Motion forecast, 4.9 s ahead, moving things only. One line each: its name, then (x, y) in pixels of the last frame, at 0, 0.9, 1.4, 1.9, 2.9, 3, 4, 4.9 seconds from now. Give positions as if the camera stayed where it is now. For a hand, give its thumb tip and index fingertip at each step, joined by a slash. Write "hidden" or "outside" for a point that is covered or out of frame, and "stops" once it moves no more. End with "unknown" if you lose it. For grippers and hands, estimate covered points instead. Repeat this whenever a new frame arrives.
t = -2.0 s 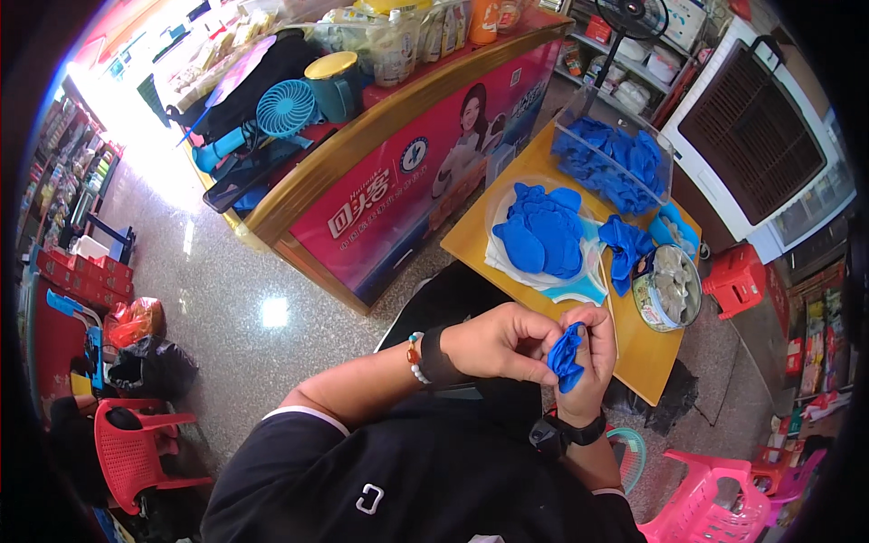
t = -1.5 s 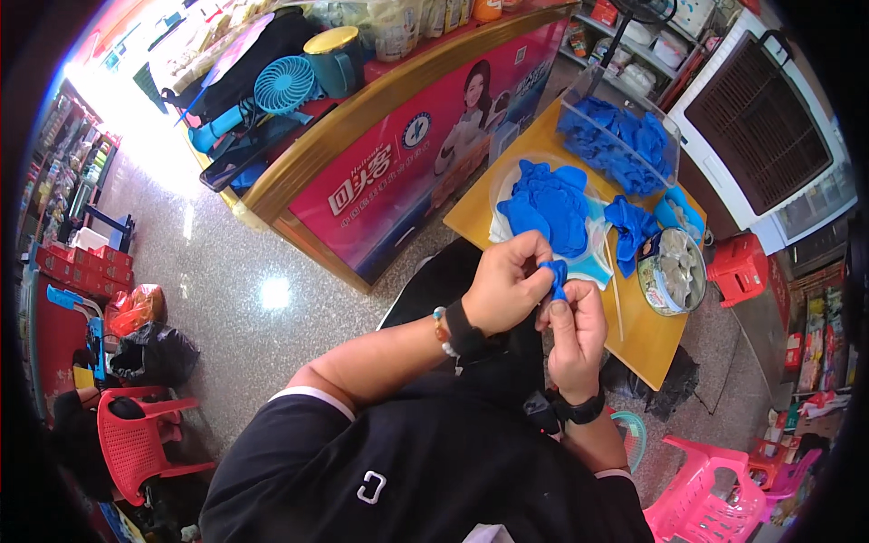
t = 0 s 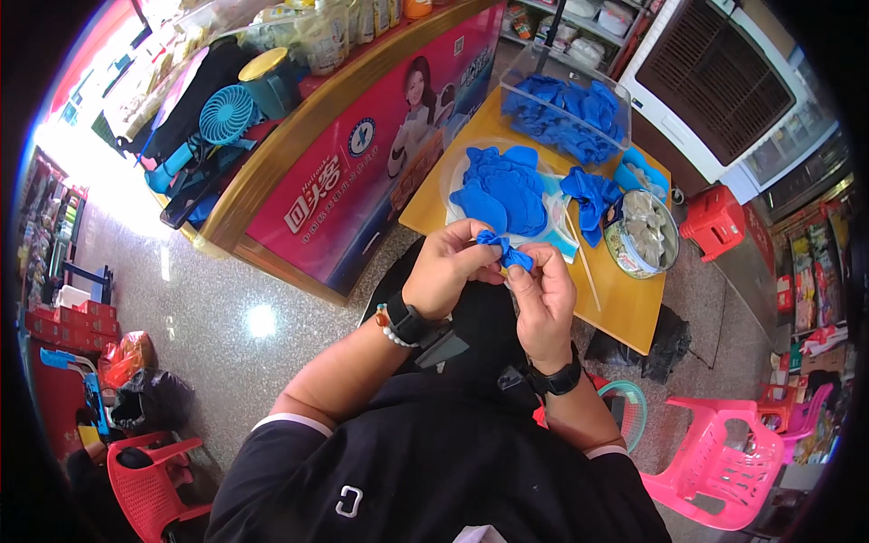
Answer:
blue fabric piece: (505, 252) (487, 273) (510, 258) (502, 292) (475, 253) (474, 245) (477, 249) (502, 261)
left hand: (498, 245)/(494, 240) (497, 241)/(474, 242) (495, 247)/(492, 241) (502, 283)/(493, 276) (479, 230)/(482, 230) (476, 224)/(480, 223) (480, 225)/(486, 223) (482, 229)/(506, 242)
right hand: (516, 265)/(519, 262) (501, 253)/(503, 256) (519, 233)/(509, 236) (513, 268)/(509, 271) (475, 292)/(481, 301) (471, 297)/(478, 305) (491, 267)/(498, 276) (523, 240)/(518, 235)

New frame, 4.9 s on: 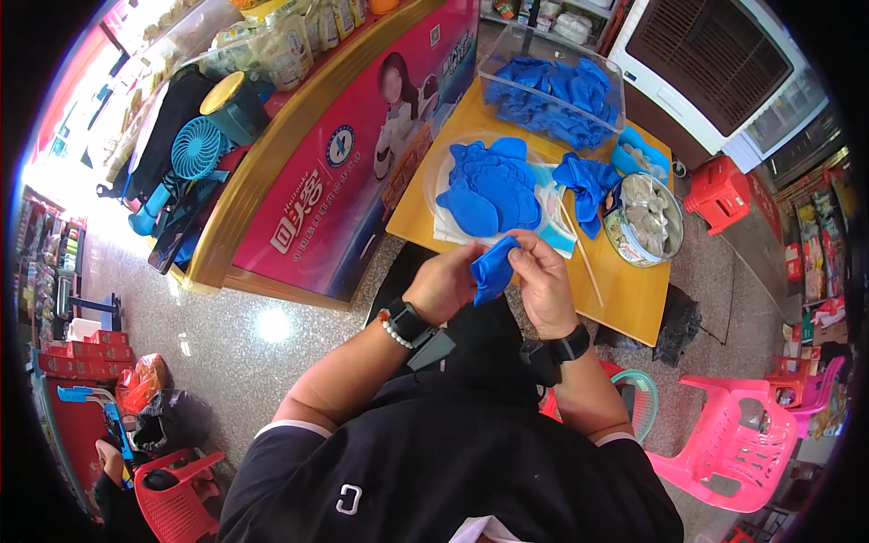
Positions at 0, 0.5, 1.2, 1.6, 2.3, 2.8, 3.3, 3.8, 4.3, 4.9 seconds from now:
blue fabric piece: (493, 270) (464, 264) (433, 223) (432, 221) (462, 235) (471, 236) (485, 224) (475, 235) (485, 238) (468, 264)
thin wooden stick: (585, 258) (585, 258) (589, 264) (510, 284) (492, 287) (500, 279) (514, 277) (502, 287) (509, 284) (500, 291)
left hand: (470, 238)/(497, 249) (464, 232)/(473, 253) (410, 194)/(431, 199) (407, 193)/(428, 191) (461, 231)/(468, 228) (473, 249)/(479, 256) (461, 225)/(463, 190) (448, 215)/(475, 220) (471, 232)/(481, 239) (483, 243)/(480, 239)
right hand: (513, 249)/(508, 243) (573, 243)/(576, 235) (591, 280)/(592, 264) (530, 309)/(527, 299) (501, 303)/(497, 298) (508, 289)/(500, 289) (522, 286)/(514, 283) (511, 292)/(495, 291) (516, 288)/(503, 284) (505, 301)/(496, 299)

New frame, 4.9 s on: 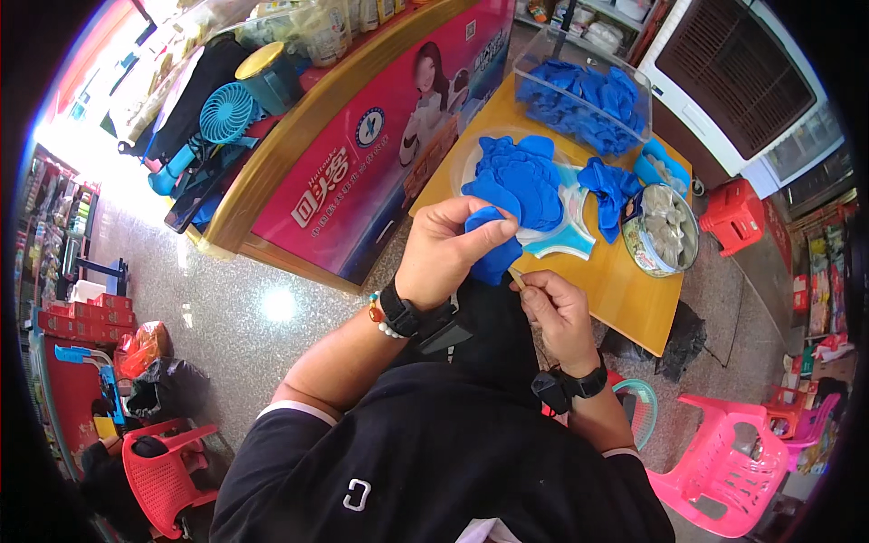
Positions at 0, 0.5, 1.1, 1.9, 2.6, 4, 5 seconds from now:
blue fabric piece: (493, 247) (485, 239) (489, 226) (483, 233) (459, 219) (493, 230) (500, 211)
thin wooden stick: (519, 280) (507, 276) (517, 273) (508, 270) (498, 280) (516, 270) (520, 253)
left hand: (509, 227)/(506, 224) (513, 228)/(508, 224) (470, 197)/(481, 212) (466, 181)/(477, 192) (436, 169)/(451, 172) (494, 211)/(500, 209) (483, 230)/(478, 242)
right hand: (523, 290)/(515, 287) (521, 289)/(509, 288) (523, 277)/(506, 280) (515, 281)/(501, 280) (512, 295)/(501, 295) (522, 279)/(506, 281) (525, 256)/(512, 259)

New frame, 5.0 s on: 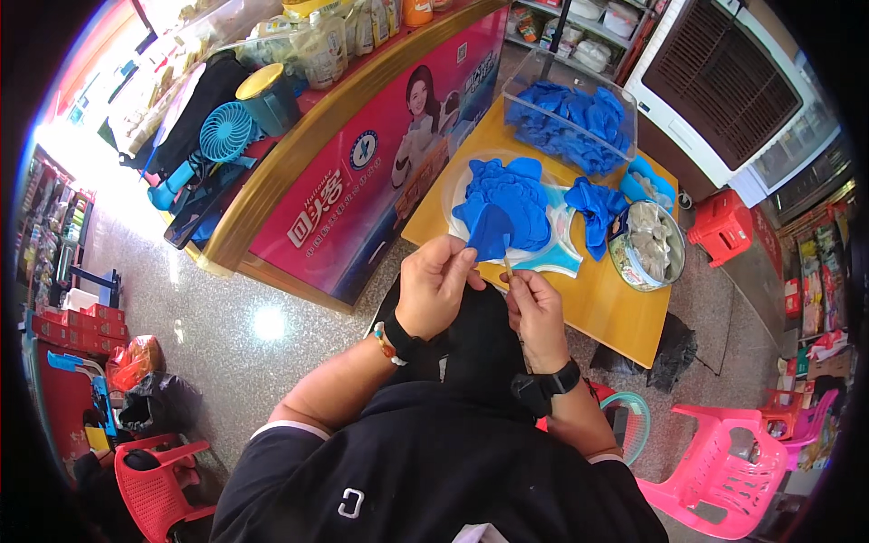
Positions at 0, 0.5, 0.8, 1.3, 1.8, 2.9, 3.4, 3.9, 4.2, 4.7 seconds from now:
blue fabric piece: (490, 233) (484, 239) (479, 240) (486, 252) (480, 270) (501, 258) (477, 268) (487, 258) stops
thin wooden stick: (509, 273) (512, 273) (504, 283) (508, 288) hidden hidden (499, 289) (502, 291) stops
left hand: (473, 251)/(469, 263) (470, 274)/(472, 254) (468, 241)/(467, 223) (491, 246)/(486, 258) (496, 265)/(504, 257) (477, 254)/(500, 269) (463, 215)/(482, 210) (465, 227)/(481, 222) (456, 226)/(471, 226) (478, 246)/(486, 252)
right hand: (514, 276)/(502, 279) (518, 278)/(508, 276) (512, 289)/(500, 287) (510, 288)/(497, 288) (502, 298)/(496, 290) (518, 292)/(501, 297) (510, 298)/(498, 301) (511, 297)/(499, 300) (514, 302)/(502, 311) (518, 297)/(504, 310)

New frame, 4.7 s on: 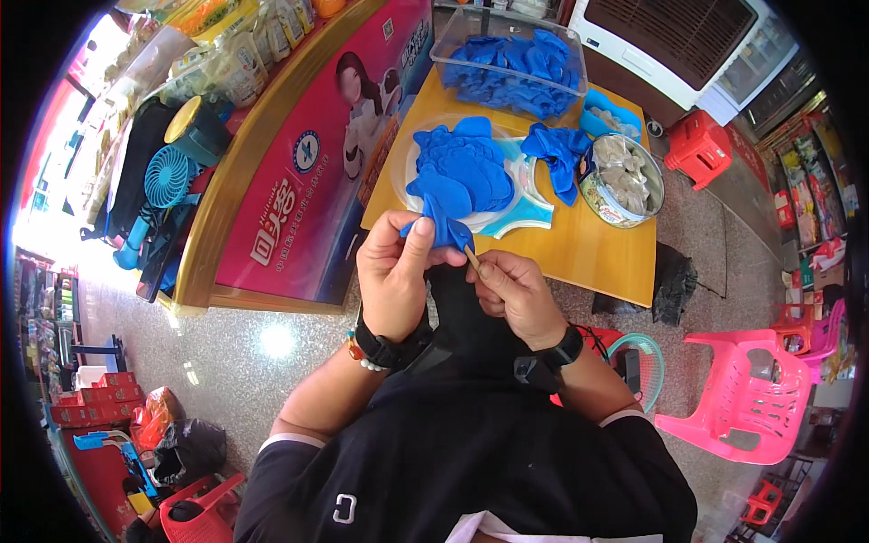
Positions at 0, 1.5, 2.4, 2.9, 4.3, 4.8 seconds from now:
blue fabric piece: (443, 228) (426, 216) (423, 210) (434, 209) (438, 234) (440, 234)
left hand: (424, 222)/(435, 225) (419, 201)/(430, 197) (421, 196)/(433, 201) (428, 194)/(437, 190) (446, 212)/(451, 214) (419, 204)/(441, 196)
right hand: (485, 264)/(474, 281) (472, 271)/(464, 265) (472, 271)/(451, 263) (477, 256)/(457, 248) (476, 278)/(455, 271) (479, 278)/(459, 278)

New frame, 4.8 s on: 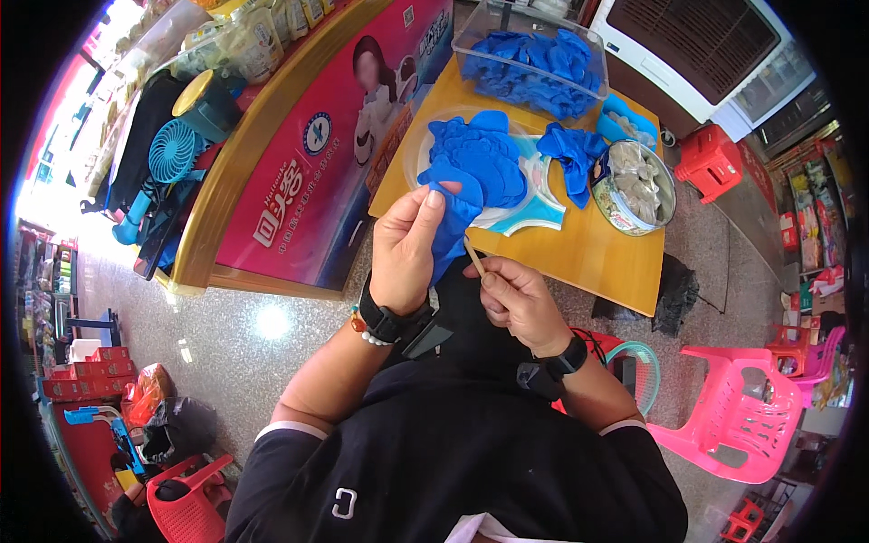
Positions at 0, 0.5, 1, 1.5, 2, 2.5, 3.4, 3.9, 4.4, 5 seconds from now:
blue fabric piece: (452, 228) (449, 232) (436, 226) (435, 224) (439, 222) (443, 218) (469, 205) (456, 213) (459, 218) (455, 208)
thin wooden stick: (478, 265) (471, 265) (466, 257) (470, 255) (477, 260) (475, 259) (503, 243) (487, 257) stops
left hand: (433, 195)/(456, 189) (440, 206)/(452, 206) (420, 197)/(437, 195) (422, 203)/(437, 200) (423, 199)/(432, 187) (424, 197)/(437, 200) (479, 255)/(483, 231) (449, 198)/(464, 193) (452, 217)/(470, 220) (427, 192)/(440, 191)
right hand: (487, 276)/(467, 274) (478, 278)/(458, 274) (476, 265)/(457, 268) (482, 265)/(461, 268) (486, 268)/(467, 270) (484, 268)/(465, 270) (512, 252)/(492, 251) (498, 270)/(480, 265) (502, 265)/(483, 263) (497, 266)/(484, 258)

